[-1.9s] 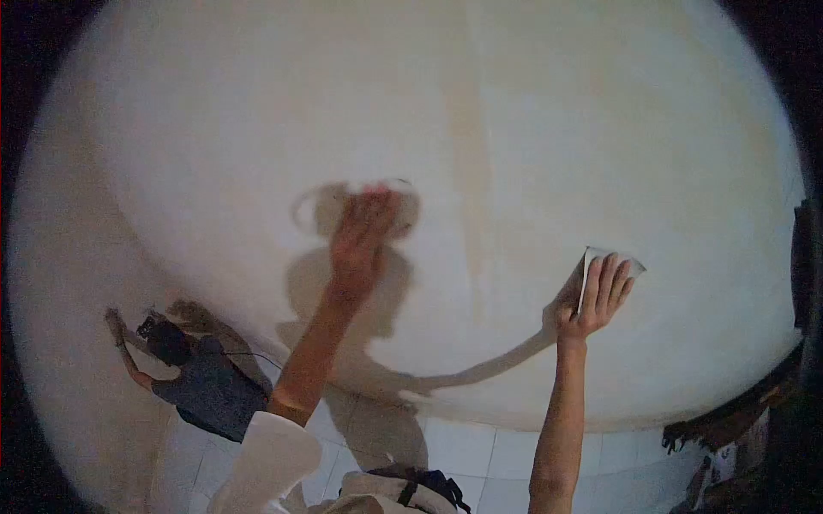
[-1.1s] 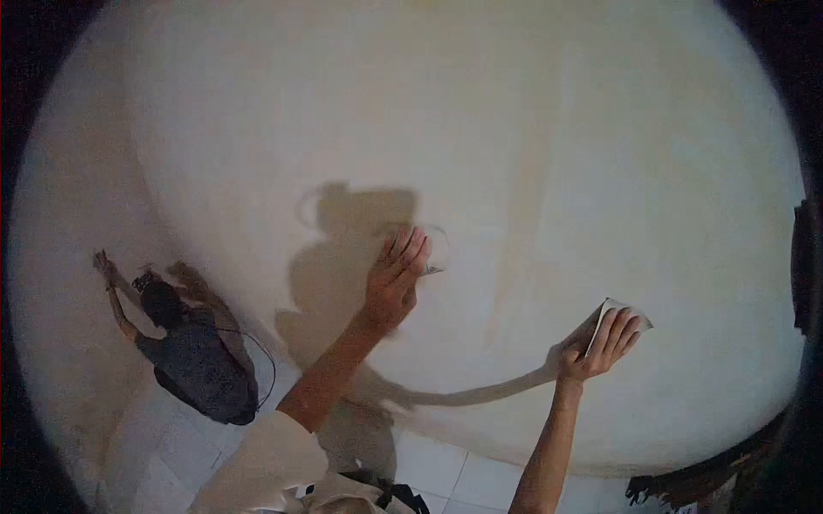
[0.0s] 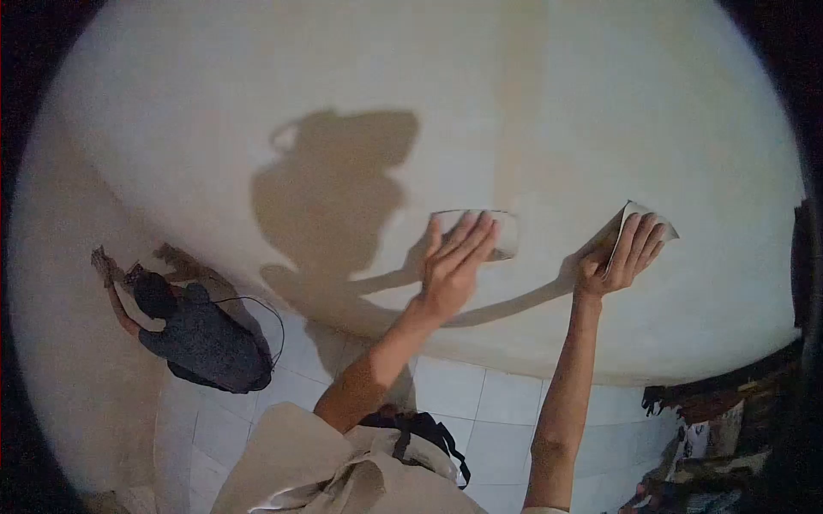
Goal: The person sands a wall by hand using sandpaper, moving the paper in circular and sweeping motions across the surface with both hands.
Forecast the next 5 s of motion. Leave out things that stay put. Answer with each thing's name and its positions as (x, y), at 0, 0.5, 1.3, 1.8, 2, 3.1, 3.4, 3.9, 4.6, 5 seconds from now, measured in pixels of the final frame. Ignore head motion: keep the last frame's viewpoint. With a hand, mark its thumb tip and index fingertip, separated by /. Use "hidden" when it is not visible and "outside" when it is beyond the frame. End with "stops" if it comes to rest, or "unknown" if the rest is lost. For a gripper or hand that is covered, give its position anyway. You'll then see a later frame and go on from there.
pale sandpaper sheet: (476, 235) (490, 240) (511, 241) (512, 234) (474, 226) (509, 242) (453, 250) (427, 228) (441, 220) (516, 256)
left hand: (469, 247)/(486, 222) (484, 253)/(504, 230) (501, 252)/(518, 227) (502, 249)/(519, 227) (469, 241)/(489, 219) (493, 256)/(512, 238) (455, 262)/(469, 245) (432, 248)/(440, 222) (437, 244)/(443, 207) (502, 270)/(516, 250)

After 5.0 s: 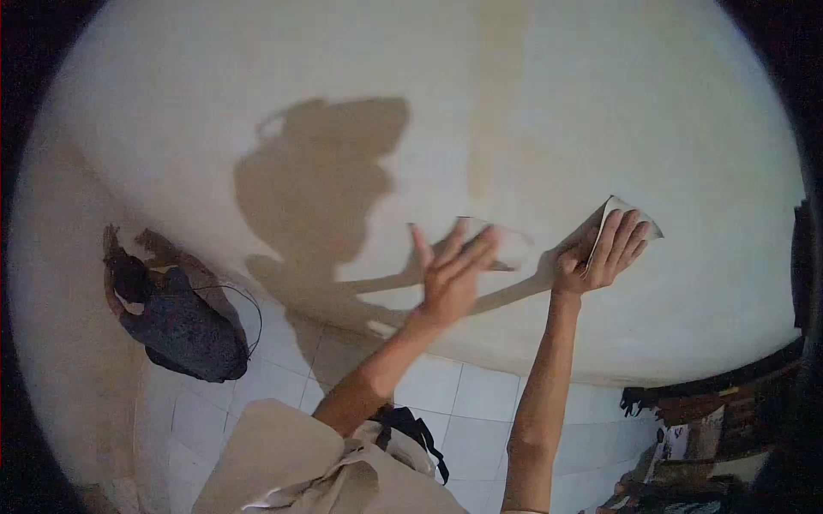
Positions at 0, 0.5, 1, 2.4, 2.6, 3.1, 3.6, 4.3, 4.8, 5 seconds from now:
pale sandpaper sheet: (492, 244) (372, 210) (346, 183) (514, 148) (502, 145) (548, 159) (433, 122) (484, 160) (481, 116) (441, 68)
left hand: (477, 259)/(494, 237) (392, 227)/(362, 195) (347, 209)/(341, 182) (508, 173)/(535, 133) (479, 161)/(503, 120) (510, 175)/(558, 143) (422, 154)/(439, 113) (460, 178)/(493, 142) (468, 138)/(496, 95) (469, 110)/(468, 60)

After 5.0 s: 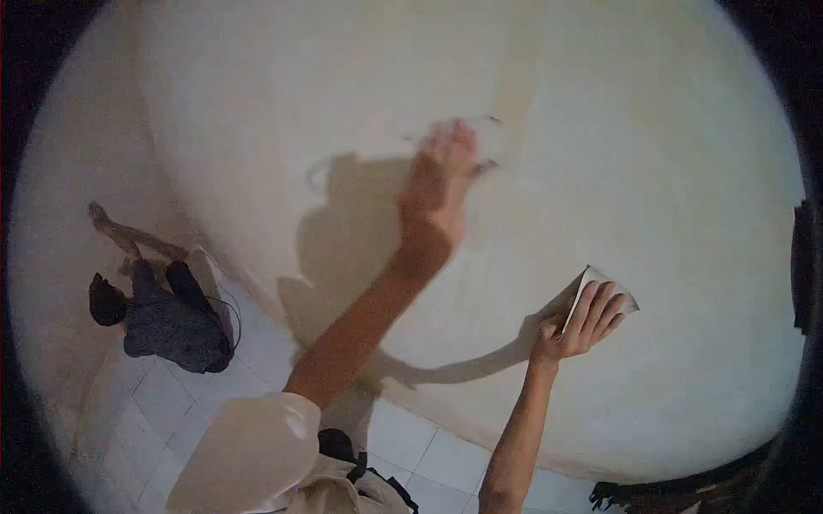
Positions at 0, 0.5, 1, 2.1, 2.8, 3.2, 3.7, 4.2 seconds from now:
pale sandpaper sheet: (459, 144) (486, 160) (475, 199) (512, 197) (533, 196) (489, 147) (474, 137) (337, 90)
left hand: (476, 181)/(480, 140) (480, 188)/(496, 147) (471, 219)/(480, 183) (494, 221)/(519, 183) (508, 212)/(539, 184) (481, 172)/(490, 129) (477, 175)/(491, 129) (363, 133)/(368, 91)
right hand: (559, 319)/(593, 281) (560, 318)/(594, 281) (559, 316)/(592, 280) (552, 317)/(595, 280) (569, 311)/(594, 279) (560, 315)/(592, 279) (555, 320)/(593, 279) (566, 295)/(591, 278)

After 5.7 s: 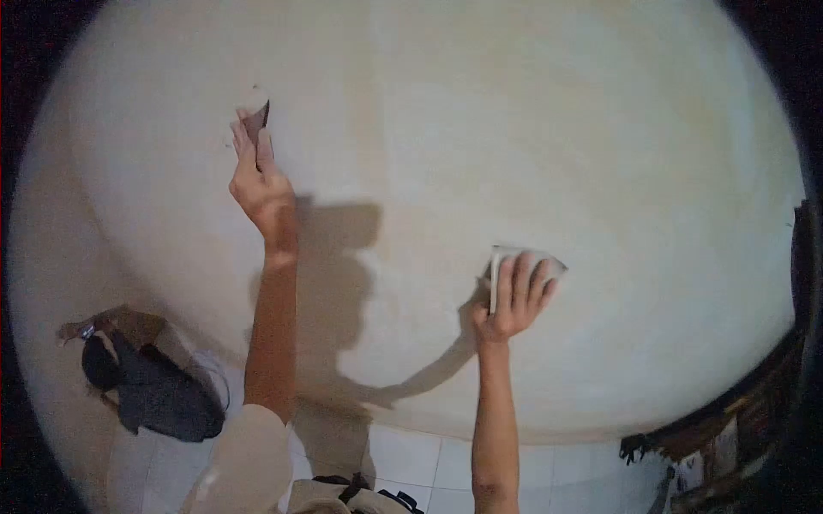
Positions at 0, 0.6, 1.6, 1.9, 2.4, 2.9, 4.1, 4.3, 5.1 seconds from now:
pale sandpaper sheet: (252, 116) (294, 87) (274, 109) (450, 196) (195, 138) (447, 172) (335, 155) (222, 129) (244, 102)
pale sandpaper sheet: (525, 275) (538, 287) (524, 279) (526, 278) stops
left hand: (266, 139)/(248, 111) (305, 117)/(292, 83) (278, 132)/(278, 116) (423, 207)/(456, 195) (214, 140)/(218, 141) (416, 191)/(451, 169) (328, 180)/(340, 149) (243, 132)/(242, 118) (265, 123)/(258, 98)
right hand: (488, 288)/(504, 258) (512, 294)/(521, 265) (494, 285)/(505, 255) (489, 298)/(505, 256) (492, 287)/(504, 257) (488, 286)/(504, 256) (491, 282)/(506, 257) (489, 288)/(505, 256) (491, 289)/(507, 254)

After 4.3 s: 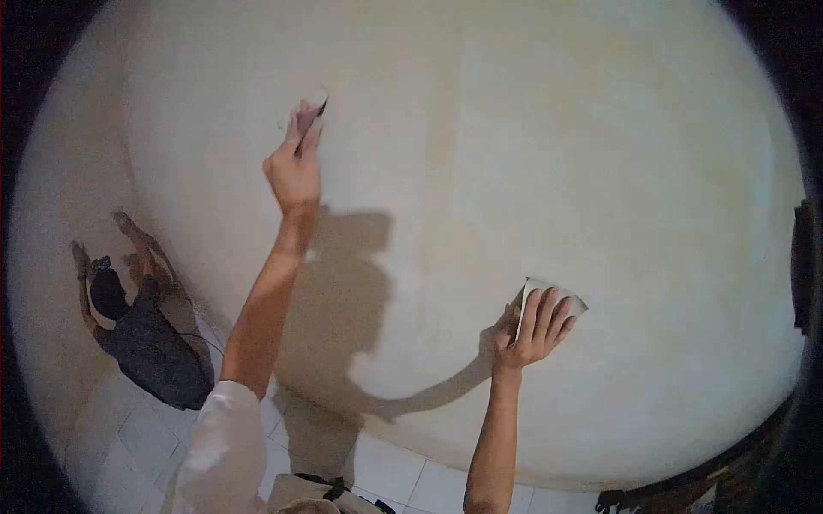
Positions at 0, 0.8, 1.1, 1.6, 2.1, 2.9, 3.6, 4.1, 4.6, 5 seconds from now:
pale sandpaper sheet: (306, 118) (335, 101) (495, 202) (404, 81) (348, 73) (335, 72) (394, 80) (498, 140) (422, 84) (364, 69)
left hand: (327, 127)/(327, 114) (351, 125)/(349, 100) (473, 212)/(502, 197) (406, 111)/(411, 79) (351, 103)/(359, 78) (352, 98)/(355, 66) (380, 102)/(398, 73) (463, 150)/(502, 122) (413, 104)/(426, 69) (362, 88)/(371, 58)

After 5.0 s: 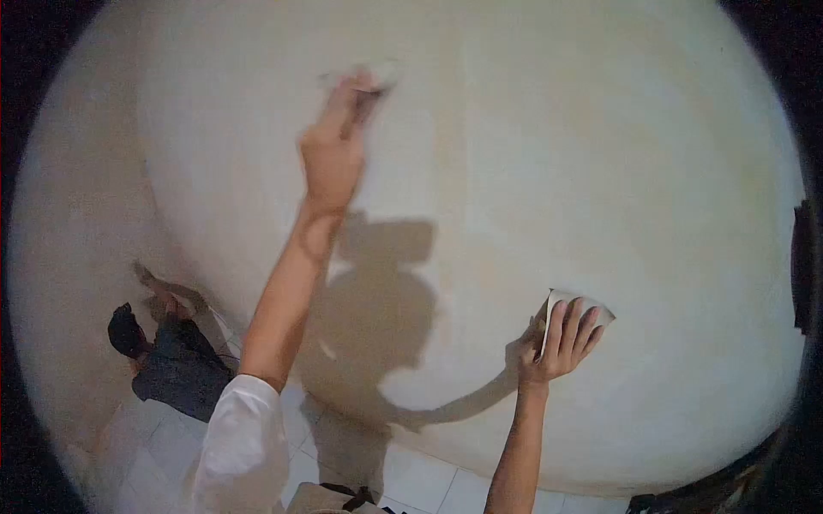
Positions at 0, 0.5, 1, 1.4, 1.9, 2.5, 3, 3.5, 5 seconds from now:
pale sandpaper sheet: (363, 89) (486, 122) (281, 43) (537, 122) (337, 24) (277, 34) (276, 39) (551, 71) (463, 16)
left hand: (363, 109)/(369, 77) (462, 140)/(486, 111) (302, 44)/(290, 48) (502, 137)/(541, 107) (355, 35)/(342, 30) (297, 28)/(282, 41) (296, 41)/(284, 35) (532, 85)/(571, 56) (454, 37)/(457, 8)

